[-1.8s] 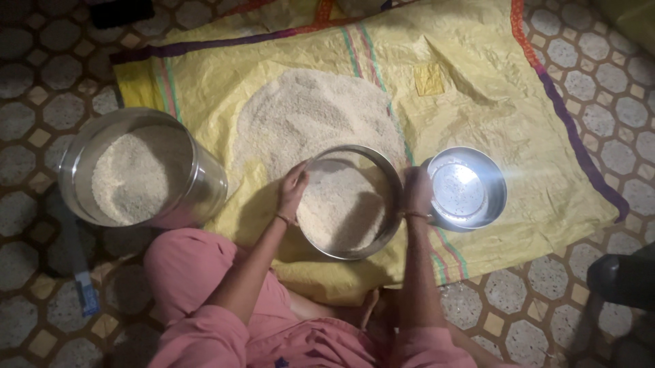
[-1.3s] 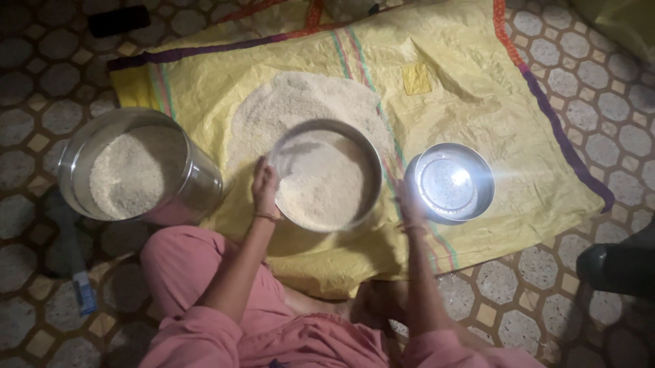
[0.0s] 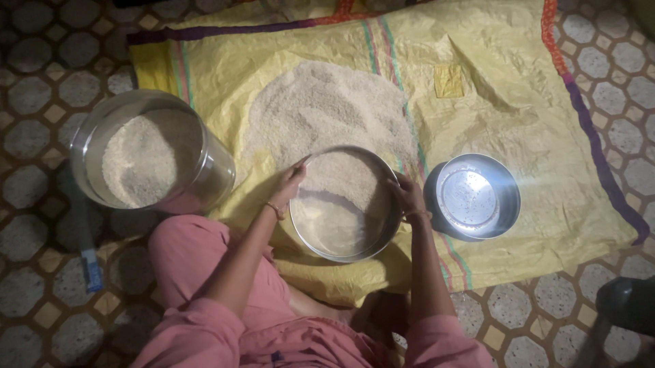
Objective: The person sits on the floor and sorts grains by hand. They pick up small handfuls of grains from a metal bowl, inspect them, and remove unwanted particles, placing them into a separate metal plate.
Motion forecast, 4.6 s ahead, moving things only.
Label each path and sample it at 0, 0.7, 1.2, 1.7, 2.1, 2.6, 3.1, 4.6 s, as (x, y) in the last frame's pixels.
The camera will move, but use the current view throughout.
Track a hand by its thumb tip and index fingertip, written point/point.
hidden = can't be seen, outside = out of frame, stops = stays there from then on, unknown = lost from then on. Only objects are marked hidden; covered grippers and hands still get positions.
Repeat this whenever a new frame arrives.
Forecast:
right hand: (389, 183)/(389, 174) (350, 191)/(339, 191) (323, 195)/(319, 195) (304, 196)/(307, 196) (319, 199)/(323, 198) (412, 191)/(415, 192) (411, 194)/(408, 195) (317, 189)/(308, 185)

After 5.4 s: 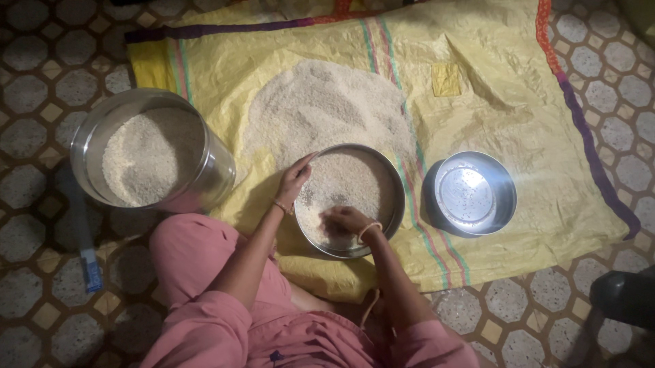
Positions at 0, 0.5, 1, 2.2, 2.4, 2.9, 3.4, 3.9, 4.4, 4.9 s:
right hand: (329, 209)/(325, 212) (346, 209)/(342, 214) (354, 216)/(357, 215) (352, 198)/(351, 193) (337, 178)/(333, 178) (334, 178)/(327, 176) (352, 188)/(345, 187) (375, 190)/(371, 190) (375, 205)/(378, 204) (366, 193)/(364, 192)

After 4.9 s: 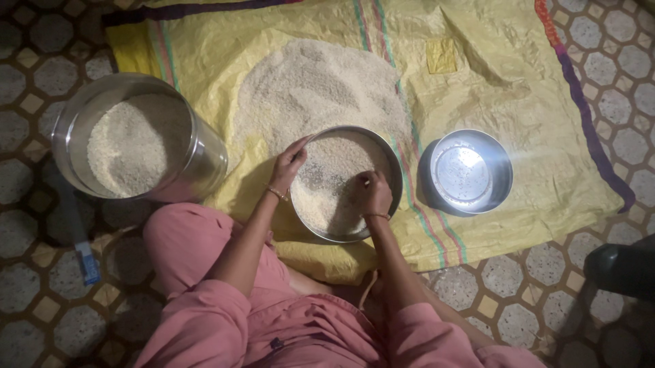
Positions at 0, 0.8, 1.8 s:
right hand: (361, 178)/(359, 177) (436, 166)/(440, 166) (343, 171)/(340, 172)

